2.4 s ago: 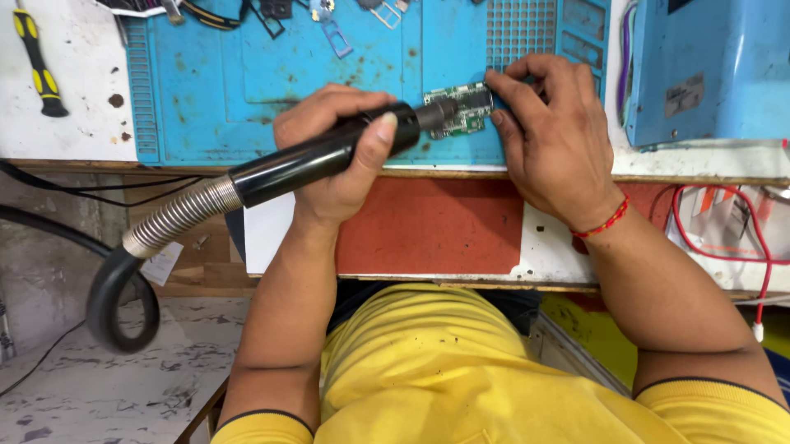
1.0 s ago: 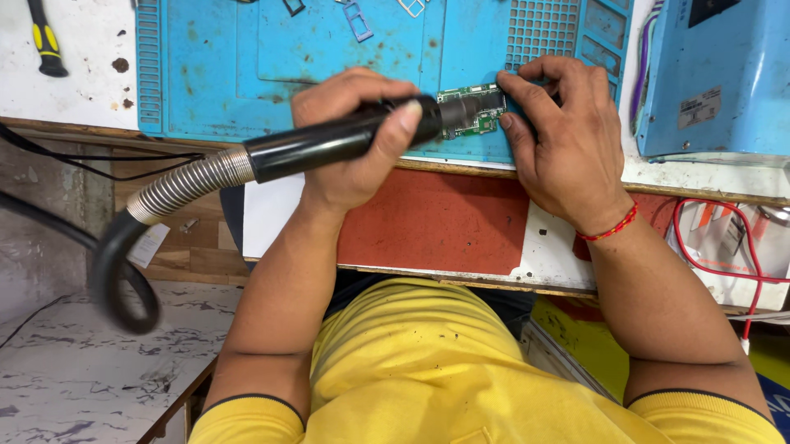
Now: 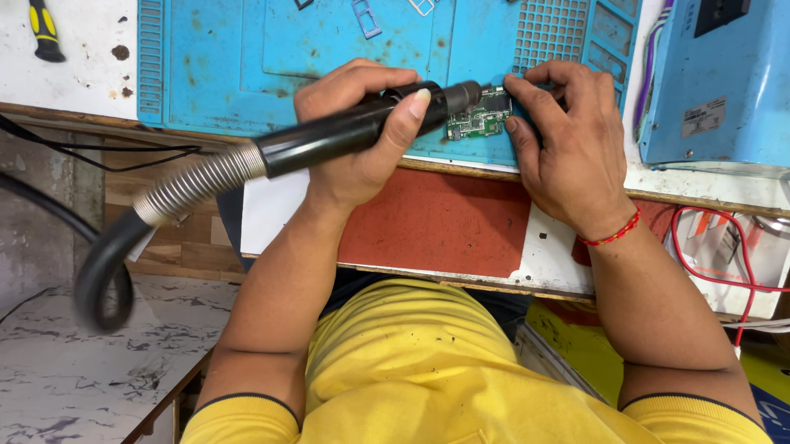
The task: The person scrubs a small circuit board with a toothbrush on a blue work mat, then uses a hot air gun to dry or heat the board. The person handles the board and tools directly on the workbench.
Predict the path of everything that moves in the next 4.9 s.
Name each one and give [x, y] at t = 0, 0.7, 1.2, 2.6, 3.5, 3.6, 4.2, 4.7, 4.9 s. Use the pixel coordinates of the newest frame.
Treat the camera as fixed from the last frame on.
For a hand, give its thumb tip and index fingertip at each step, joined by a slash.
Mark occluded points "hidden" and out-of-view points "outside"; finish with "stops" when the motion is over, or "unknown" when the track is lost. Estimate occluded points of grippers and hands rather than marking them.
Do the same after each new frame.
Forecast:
black hot air gun with hose: [346, 132] [348, 139] [344, 138] [364, 138] [360, 129] [366, 138] [364, 142] [357, 142] [356, 146]
left hand: [424, 107]/[416, 90] [430, 118]/[420, 100] [424, 110]/[414, 86] [435, 115]/[424, 90] [436, 110]/[425, 84] [440, 119]/[429, 93] [440, 117]/[429, 94] [434, 116]/[422, 91] [432, 120]/[422, 96]

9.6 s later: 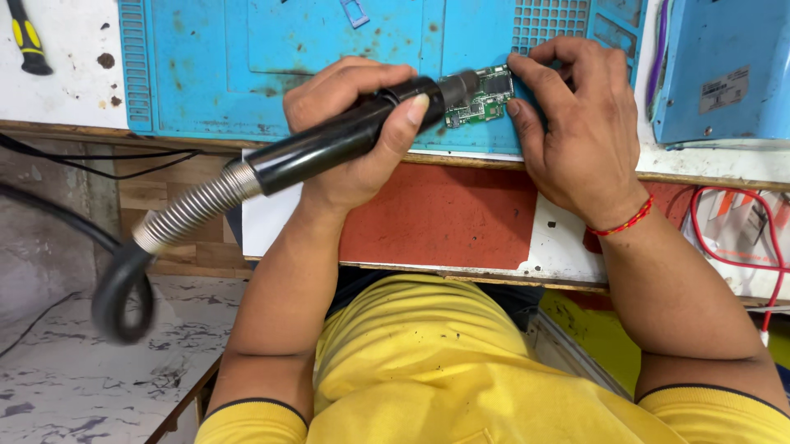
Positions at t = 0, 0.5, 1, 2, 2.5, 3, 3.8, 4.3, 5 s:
black hot air gun with hose: [343, 137] [342, 139] [337, 125] outside outside outside outside outside outside
left hand: [423, 109]/[409, 83] [420, 108]/[409, 82] [413, 100]/[400, 64] outside outside outside outside outside outside/[532, 7]

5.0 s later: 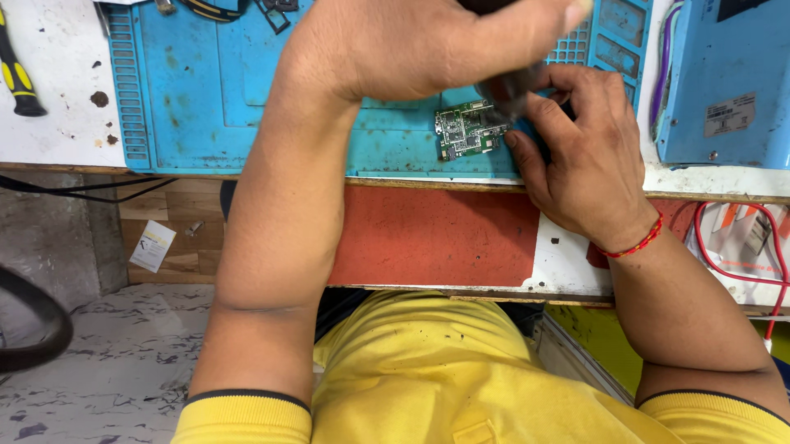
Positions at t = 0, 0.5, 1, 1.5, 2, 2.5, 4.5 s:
left hand: [554, 27]/[521, 54] [568, 38]/[534, 61] [567, 42]/[529, 60] [567, 38]/[528, 56] [572, 41]/[528, 64] [559, 39]/[534, 65] unknown

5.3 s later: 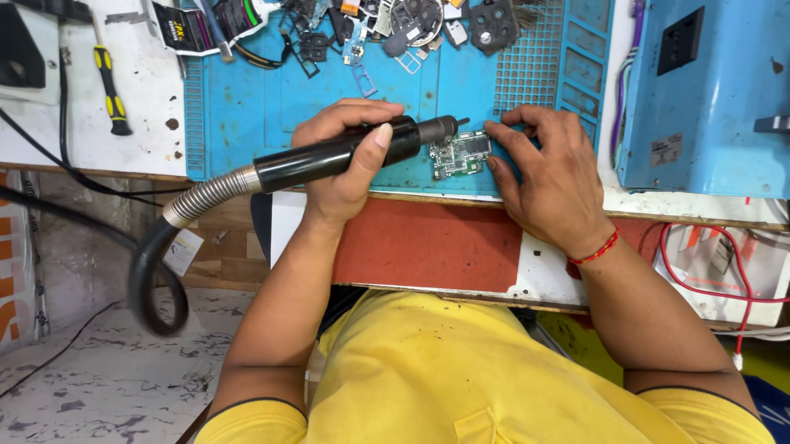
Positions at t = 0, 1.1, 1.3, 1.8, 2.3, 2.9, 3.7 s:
black hot air gun with hose: [336, 155] [361, 175] [356, 168] [362, 168] [363, 173] [353, 173] [350, 168]
left hand: [387, 139]/[391, 129] [412, 151]/[409, 128] [412, 146]/[411, 126] [415, 150]/[414, 130] [415, 159]/[413, 139] [406, 154]/[406, 141] [399, 147]/[397, 131]

